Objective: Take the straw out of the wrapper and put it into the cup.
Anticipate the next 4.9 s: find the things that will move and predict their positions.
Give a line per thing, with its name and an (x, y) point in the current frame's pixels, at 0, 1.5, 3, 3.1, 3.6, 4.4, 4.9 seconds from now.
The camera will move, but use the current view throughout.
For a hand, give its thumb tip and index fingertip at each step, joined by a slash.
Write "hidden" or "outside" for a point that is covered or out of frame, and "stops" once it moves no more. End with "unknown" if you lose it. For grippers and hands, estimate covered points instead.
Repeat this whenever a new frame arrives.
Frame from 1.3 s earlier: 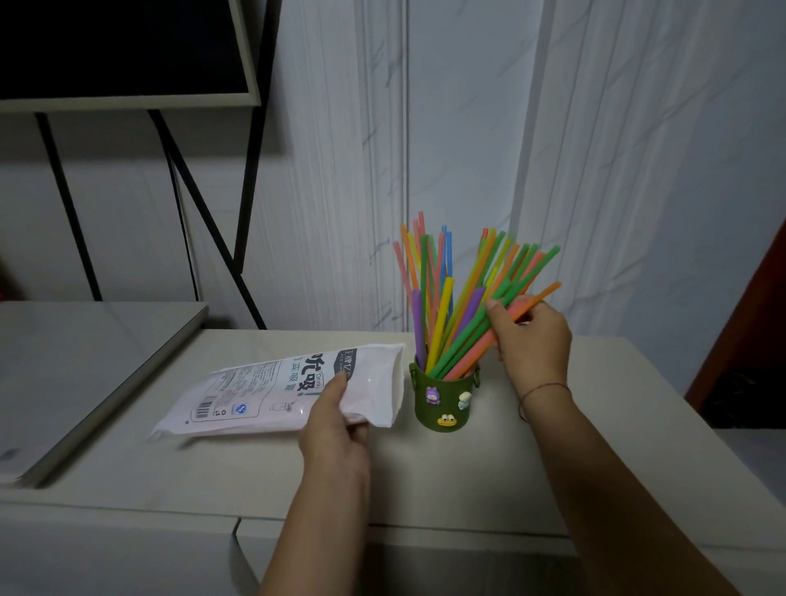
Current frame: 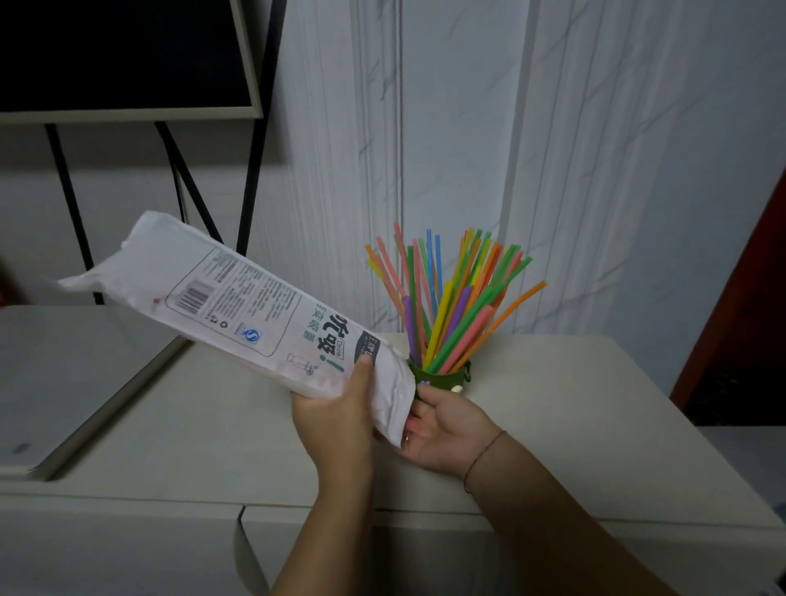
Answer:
white plastic straw wrapper: (252, 320) (274, 385) (273, 385) (274, 385) (273, 383) (244, 297) (224, 348)
bunch of pink and red straws: (413, 426) (436, 365) (488, 325) stops
left hand: (368, 352)/(328, 343) (323, 365)/(313, 363) (323, 364)/(307, 364) (325, 365)/(310, 363) (326, 364)/(312, 362) (357, 344)/(325, 333) (318, 351)/(296, 347)
right hand: (399, 380)/(374, 390) (415, 359)/(410, 360) (470, 320)/(476, 334) (483, 312)/(485, 332) (458, 340)/(465, 343) (390, 385)/(363, 392) (385, 389)/(382, 397)

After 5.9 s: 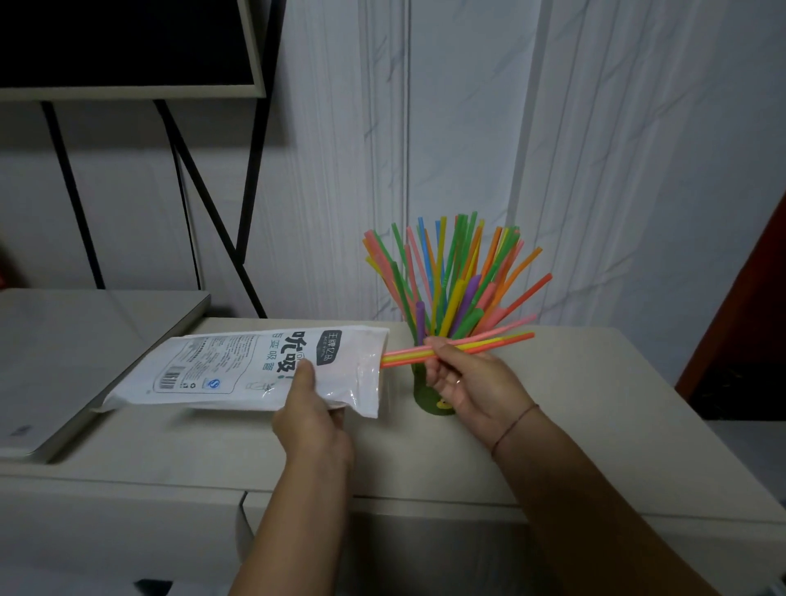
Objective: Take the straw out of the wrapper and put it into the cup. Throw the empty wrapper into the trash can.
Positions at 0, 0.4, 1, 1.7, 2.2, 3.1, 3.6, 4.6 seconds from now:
white plastic straw wrapper: (252, 370) (280, 364) (266, 369) (280, 360) (278, 356) (365, 363) (406, 386) (343, 458)
bunch of orange, yellow and pink straws: (452, 349) (488, 339) (575, 301) (487, 297) (491, 303) (497, 298) stops
left hand: (317, 356)/(301, 355) (343, 357)/(325, 356) (326, 356)/(311, 352) (337, 354)/(324, 346) (338, 354)/(322, 344) (369, 422)/(385, 386) (340, 370)/(364, 366) (336, 394)/(351, 371)
right hand: (427, 342)/(424, 340) (422, 341)/(416, 339) (525, 300)/(517, 298) (451, 341)/(450, 348) (478, 315)/(471, 321) (409, 336)/(392, 340) (445, 360)/(429, 347) (480, 328)/(428, 358)

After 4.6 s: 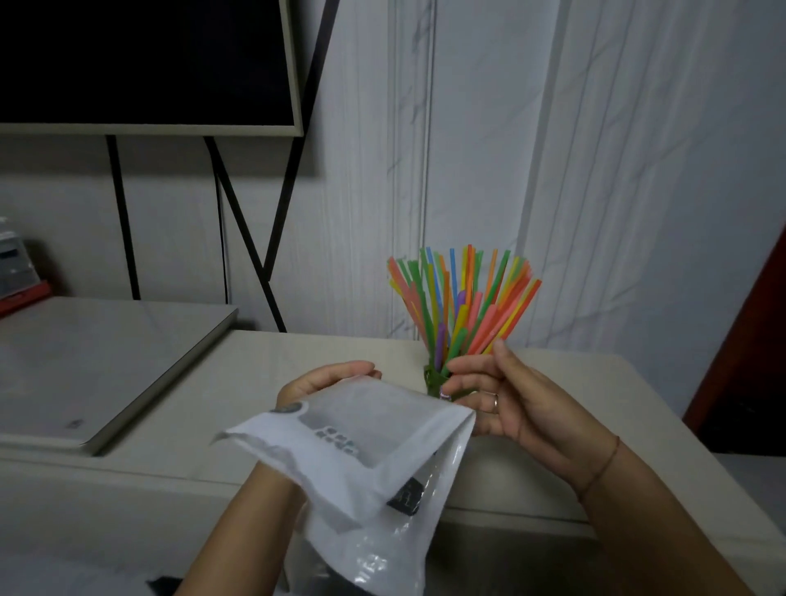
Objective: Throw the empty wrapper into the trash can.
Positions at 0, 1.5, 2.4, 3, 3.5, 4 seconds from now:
white plastic straw wrapper: (368, 455) (430, 411) (679, 428) outside outside outside
left hand: (363, 398)/(377, 378) (389, 378)/(397, 366) (652, 437)/(643, 414) outside outside outside
right hand: (492, 344)/(445, 369) (457, 390)/(440, 381) (723, 411)/(681, 401) outside outside outside

